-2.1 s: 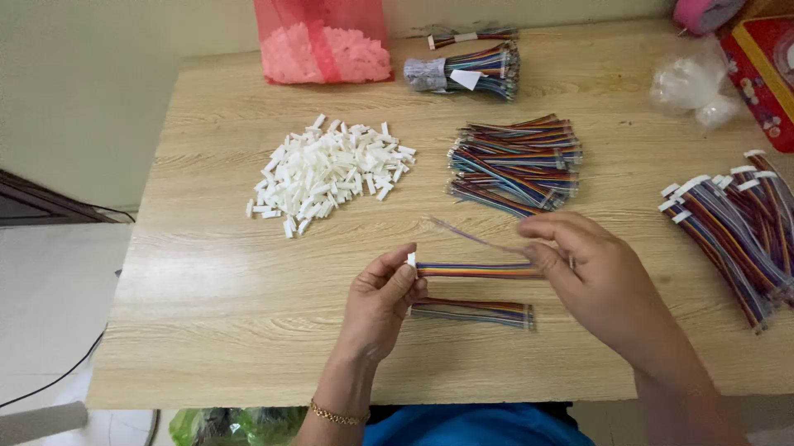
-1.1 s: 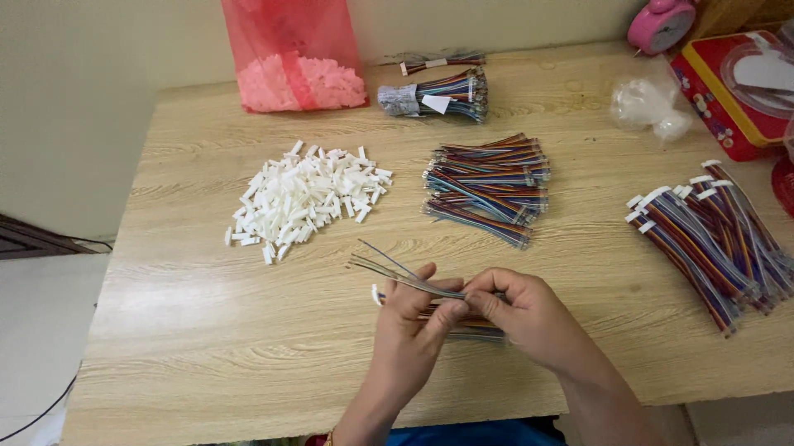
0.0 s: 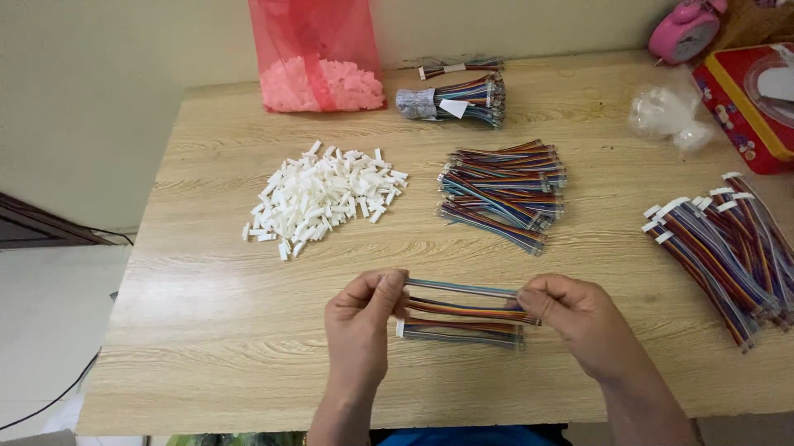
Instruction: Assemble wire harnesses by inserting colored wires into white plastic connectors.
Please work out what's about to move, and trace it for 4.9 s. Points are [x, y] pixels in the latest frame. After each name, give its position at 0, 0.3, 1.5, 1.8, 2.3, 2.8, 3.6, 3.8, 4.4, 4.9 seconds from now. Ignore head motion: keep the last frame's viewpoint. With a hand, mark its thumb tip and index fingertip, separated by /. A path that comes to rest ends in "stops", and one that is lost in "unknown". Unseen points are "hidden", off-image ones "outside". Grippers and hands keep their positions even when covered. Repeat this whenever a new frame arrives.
multicolored wire harness with white connector: [462, 306] [469, 294] [466, 305] [484, 319] [472, 312] [469, 308] [471, 308] [472, 308] [502, 314] [502, 312]
left hand: [396, 276]/[406, 278] [421, 279]/[426, 294] [448, 292]/[454, 301] [442, 295]/[437, 274] [437, 295]/[448, 299] [435, 291]/[451, 297] [439, 294]/[454, 306] [443, 295]/[456, 307] stops
right hand: [526, 296]/[517, 305] [514, 286]/[512, 274] [472, 304]/[469, 305] [480, 298]/[477, 299] [476, 302]/[482, 306] [468, 305]/[474, 310] [471, 308]/[477, 312] stops

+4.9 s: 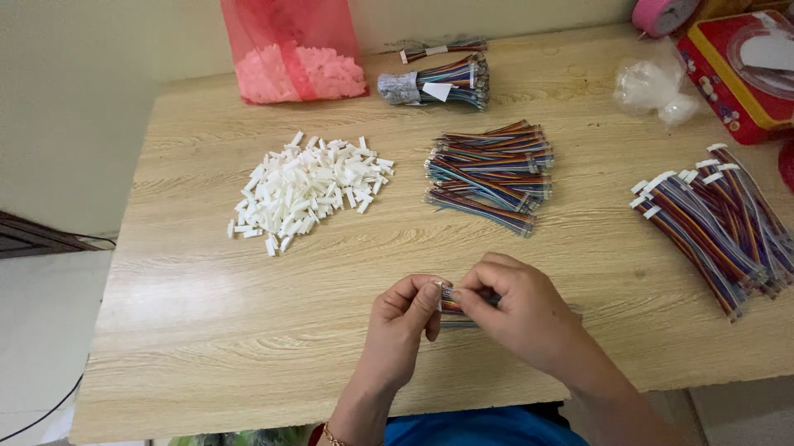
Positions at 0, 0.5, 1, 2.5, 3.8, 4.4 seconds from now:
multicolored wire harness with white connector: [486, 300] [490, 300] [483, 295] [443, 317] stops
multicolored wire set: hidden hidden [475, 216] [475, 216] [421, 259] [419, 257]
left hand: [434, 285]/[447, 293] [440, 290]/[451, 294] [435, 290]/[446, 294] [381, 291]/[375, 282] [452, 278]/[462, 276] [427, 264]/[428, 281]
right hand: [458, 297]/[467, 301] [461, 299]/[472, 298] [456, 301]/[469, 302] [514, 239]/[530, 213] [483, 273]/[477, 275] [481, 273]/[477, 273]

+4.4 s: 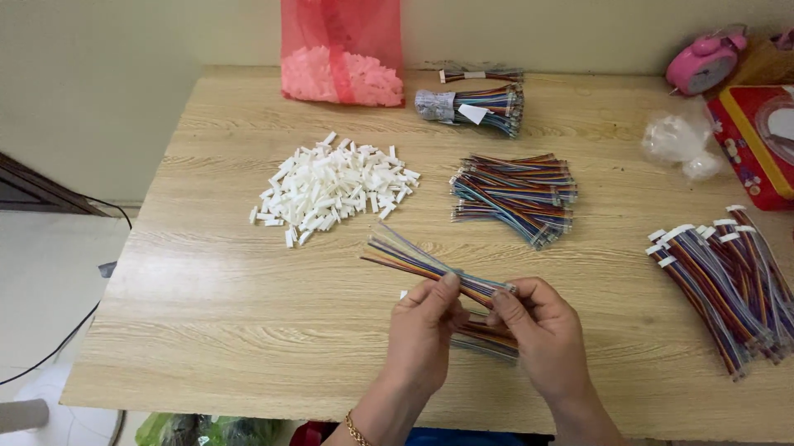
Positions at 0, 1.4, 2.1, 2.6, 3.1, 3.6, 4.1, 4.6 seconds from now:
multicolored wire set: [440, 270] [475, 293] [476, 300] [479, 302] [480, 302] [474, 298] [477, 304] [478, 304]
left hand: [450, 279]/[448, 295] [460, 298]/[468, 297] [458, 304]/[464, 304] [458, 304]/[464, 304] [459, 306]/[466, 296] [457, 301]/[465, 298] stops
right hand: [501, 295]/[496, 294] [473, 308]/[462, 308] [473, 314]/[463, 313] [472, 314]/[463, 309] [472, 313]/[462, 310] [465, 312]/[451, 315] [472, 313]/[467, 313] [477, 309]/[468, 308]

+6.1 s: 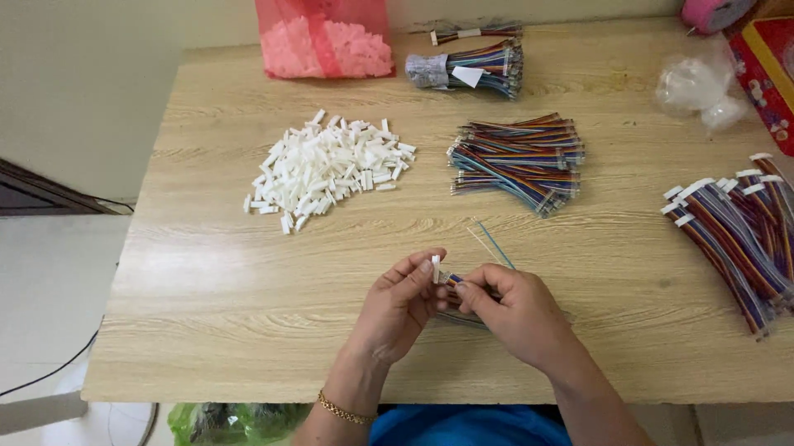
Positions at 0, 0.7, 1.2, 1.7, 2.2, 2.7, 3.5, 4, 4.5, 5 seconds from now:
multicolored wire set: [489, 292] [494, 296] [500, 295] [498, 297] [502, 295] stops
white plastic connector: [437, 268] [443, 273] [445, 273] [448, 274] [448, 274] [451, 275] stops
left hand: [425, 264]/[442, 253] [431, 269]/[446, 259] [438, 273]/[447, 260] [438, 271]/[450, 262] [441, 276]/[452, 263] [441, 271]/[456, 263] [441, 273]/[458, 262] [444, 276]/[455, 264] stops
right hand: [462, 289]/[463, 297] [465, 293]/[474, 295] [470, 293]/[482, 296] [469, 296]/[483, 299] [473, 294]/[481, 299] [473, 297]/[478, 298] [473, 298]/[486, 302] [477, 294]/[483, 302] [477, 294]/[483, 302] [476, 295]/[487, 296]

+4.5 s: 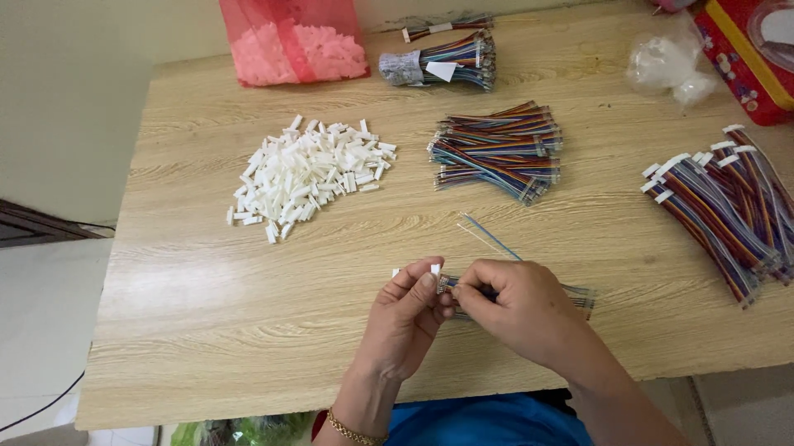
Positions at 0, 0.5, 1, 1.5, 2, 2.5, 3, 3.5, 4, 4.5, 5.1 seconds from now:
multicolored wire set: [489, 291] [489, 292] [493, 288] [491, 290] [491, 287] [491, 292] [483, 285] [481, 282] [474, 282] stops
left hand: [428, 277]/[439, 263] [431, 278]/[440, 264] [433, 282]/[441, 267] [438, 279]/[448, 288] [439, 285]/[450, 286] [443, 289]/[450, 295] [432, 282]/[445, 280] [437, 287]/[444, 288] [431, 277]/[440, 278] [428, 277]/[439, 276] [418, 276]/[426, 273]
right hand: [460, 292]/[467, 299] [459, 293]/[470, 294] [463, 291]/[470, 302] [462, 292]/[471, 297] [462, 290]/[470, 301] [461, 294]/[470, 296] [455, 291]/[458, 296] [456, 291]/[460, 295] [452, 293]/[458, 291] [454, 288]/[455, 288] [449, 285]/[446, 277]

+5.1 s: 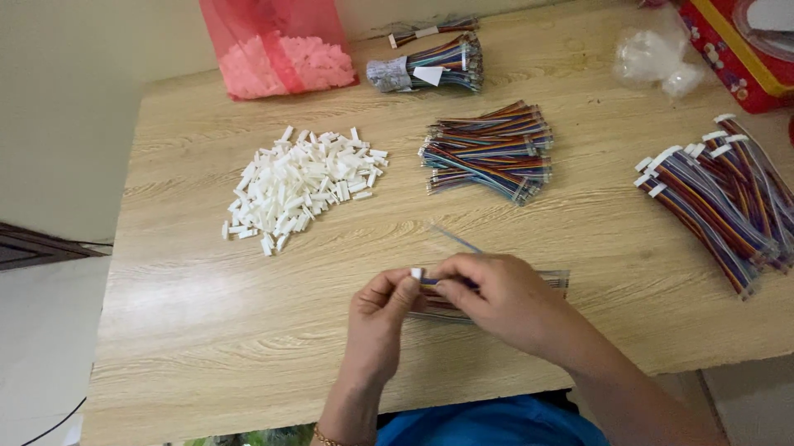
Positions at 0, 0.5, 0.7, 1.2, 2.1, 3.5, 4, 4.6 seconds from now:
multicolored wire set: [465, 284] [433, 277] [434, 277] [435, 283] [425, 285] [439, 292] [444, 297] [471, 290]
white plastic connector: [416, 275] [365, 267] [370, 268] [357, 277] [364, 273] hidden hidden [436, 286]
left hand: [412, 282]/[420, 278] [362, 272]/[371, 264] [365, 272]/[365, 257] [454, 285]/[448, 279] [437, 280]/[439, 280] [402, 275]/[426, 295] [420, 284]/[424, 293] [423, 285]/[428, 289]
right hand: [441, 290]/[439, 281] [486, 276]/[482, 280] [485, 265]/[479, 270] [468, 281]/[462, 285] [461, 288]/[461, 297] [451, 286]/[450, 291] [452, 292]/[452, 299] [447, 292]/[446, 296]

